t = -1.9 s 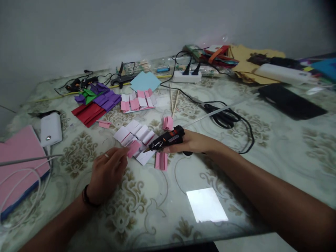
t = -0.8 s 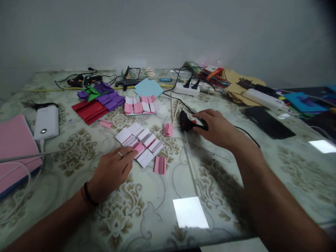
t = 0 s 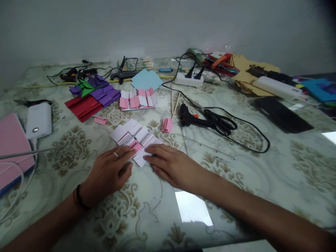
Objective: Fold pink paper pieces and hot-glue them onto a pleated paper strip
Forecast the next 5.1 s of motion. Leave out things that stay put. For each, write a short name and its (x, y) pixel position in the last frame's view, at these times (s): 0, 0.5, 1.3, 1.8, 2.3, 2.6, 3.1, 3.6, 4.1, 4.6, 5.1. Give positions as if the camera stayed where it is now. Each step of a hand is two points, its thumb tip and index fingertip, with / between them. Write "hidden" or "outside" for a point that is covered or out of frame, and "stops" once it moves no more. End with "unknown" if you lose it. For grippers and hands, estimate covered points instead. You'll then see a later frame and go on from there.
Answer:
black hot glue gun: (189, 118) (189, 118) (189, 118) (189, 118) (190, 119) (198, 112) (173, 160) (160, 167) (159, 166) (166, 162) (172, 158)
left hand: (130, 162)/(137, 151) (131, 164)/(138, 152) (127, 165)/(135, 156) (122, 165)/(131, 156) (127, 176)/(136, 166) (128, 178)/(136, 168) stops
right hand: (153, 168)/(143, 159) (153, 168)/(143, 160) (147, 168)/(138, 154) (173, 143)/(164, 137) (196, 127)/(194, 114) (196, 122)/(199, 113) (162, 167)/(171, 168) (154, 173)/(159, 171) (154, 171)/(163, 172) (158, 166)/(170, 169) (165, 162)/(175, 164)

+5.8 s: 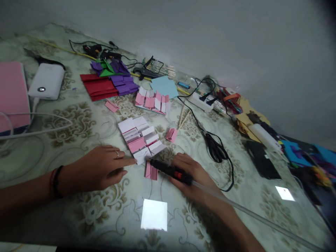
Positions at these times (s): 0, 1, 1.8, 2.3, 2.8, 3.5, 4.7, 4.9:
black hot glue gun: (173, 172) (161, 171) (165, 176) (173, 170) (214, 150) (204, 143) stops
folded pink paper piece: (151, 171) (151, 171) (151, 171) (151, 171) (151, 171) (151, 171) (139, 156) (139, 157)
right hand: (167, 173)/(173, 177) (154, 172)/(161, 174) (157, 177)/(166, 181) (167, 172)/(174, 176) (199, 157)/(203, 157) (169, 173)/(157, 168) (145, 159)/(143, 160) (145, 159)/(142, 160)

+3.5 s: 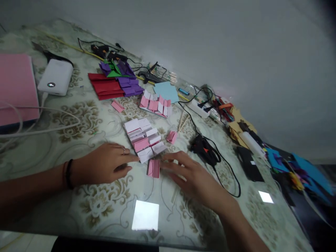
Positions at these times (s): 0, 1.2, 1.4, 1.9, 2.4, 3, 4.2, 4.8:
white pleated paper strip: (144, 139) (143, 138) (143, 138) (143, 138) (143, 136) (143, 134) (146, 137) (135, 152)
folded pink paper piece: (141, 145) (141, 145) (141, 145) (141, 145) (141, 145) (141, 145) (142, 142) (128, 147)
folded pink paper piece: (153, 168) (145, 155) (145, 155) (144, 156) (145, 156) (145, 155) (147, 153) (119, 159)
left hand: (130, 166)/(139, 160) (131, 166)/(139, 160) (131, 166)/(139, 160) (131, 165)/(139, 158) (131, 165)/(139, 159) (131, 163)/(140, 157) (127, 144)/(131, 137) (127, 145)/(134, 130)
right hand: (172, 171)/(161, 167) (150, 158)/(148, 158) (150, 158)/(147, 159) (148, 157)/(144, 156) (147, 156)/(146, 155) (148, 153)/(147, 152) (163, 147)/(158, 140) (210, 153)/(196, 146)

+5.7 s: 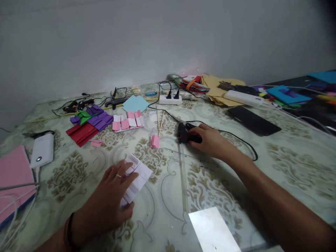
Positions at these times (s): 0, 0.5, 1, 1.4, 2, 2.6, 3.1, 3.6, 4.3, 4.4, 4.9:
black hot glue gun: (187, 135) (194, 126) (157, 165) (152, 161) (152, 163) (153, 165) (158, 163) (158, 162) (154, 161) (155, 161) (155, 165)
white pleated paper strip: (130, 179) (123, 177) (123, 176) (123, 175) (125, 175) (125, 177) (125, 176) stops
folded pink paper piece: hidden hidden (116, 169) (117, 165) stops
left hand: (126, 198)/(138, 176) (117, 195)/(127, 172) (116, 195)/(123, 173) (115, 193)/(122, 175) (116, 195)/(124, 175) stops
right hand: (190, 141)/(189, 134) (186, 133)/(189, 135) (152, 172)/(155, 169) (150, 171)/(152, 172) (150, 171)/(151, 172) (152, 172)/(161, 175) (158, 171)/(166, 174) (160, 173)/(164, 174) (156, 172)/(165, 173) (156, 172)/(164, 173) (159, 176)/(168, 176)

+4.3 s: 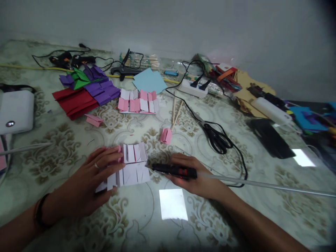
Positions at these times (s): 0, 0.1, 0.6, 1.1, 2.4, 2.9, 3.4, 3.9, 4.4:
black hot glue gun: (176, 170) (176, 170) (176, 176) (165, 170) (175, 177) (197, 160) (194, 151) (188, 154) (188, 154)
white pleated paper strip: (124, 167) (124, 166) (124, 166) (125, 166) (122, 163) (121, 162) (118, 157) stops
folded pink paper piece: (119, 152) (118, 152) (118, 151) (118, 151) (117, 148) (115, 147) (112, 143) stops
folded pink paper piece: (166, 136) (166, 136) (166, 136) (166, 136) (166, 136) (166, 136) (166, 136) (160, 141) (143, 158)
left hand: (112, 184)/(125, 167) (112, 184)/(125, 167) (112, 184)/(125, 166) (113, 184)/(126, 167) (113, 181)/(124, 163) (110, 178)/(122, 162) (110, 174)/(118, 156) stops
right hand: (166, 174)/(175, 177) (166, 174)/(173, 176) (167, 180)/(178, 182) (158, 176)/(164, 176) (167, 177)/(176, 181) (188, 158)/(192, 159) (196, 143)/(190, 135) (158, 142)/(159, 144) (143, 160)/(143, 160)

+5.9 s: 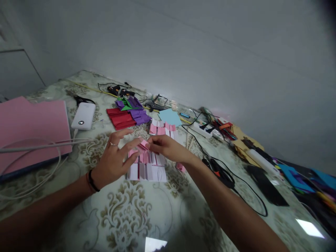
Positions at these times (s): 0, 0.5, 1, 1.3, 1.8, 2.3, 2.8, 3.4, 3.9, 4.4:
folded pink paper piece: (144, 145) (143, 165) (177, 192) (174, 184) (163, 173) stops
left hand: (136, 152)/(140, 142) (144, 166)/(145, 167) (141, 167)/(146, 152) (147, 182)/(156, 169) (146, 186)/(156, 176) (145, 186)/(155, 176) (145, 186)/(154, 178) (147, 187)/(156, 179) stops
right hand: (145, 145)/(150, 150) (147, 172)/(149, 169) (178, 189)/(183, 195) (175, 185)/(177, 187) (166, 175)/(161, 170) (165, 175)/(158, 170) (163, 175)/(157, 170) (162, 176)/(157, 170) (162, 175)/(157, 171) (164, 181)/(162, 169)

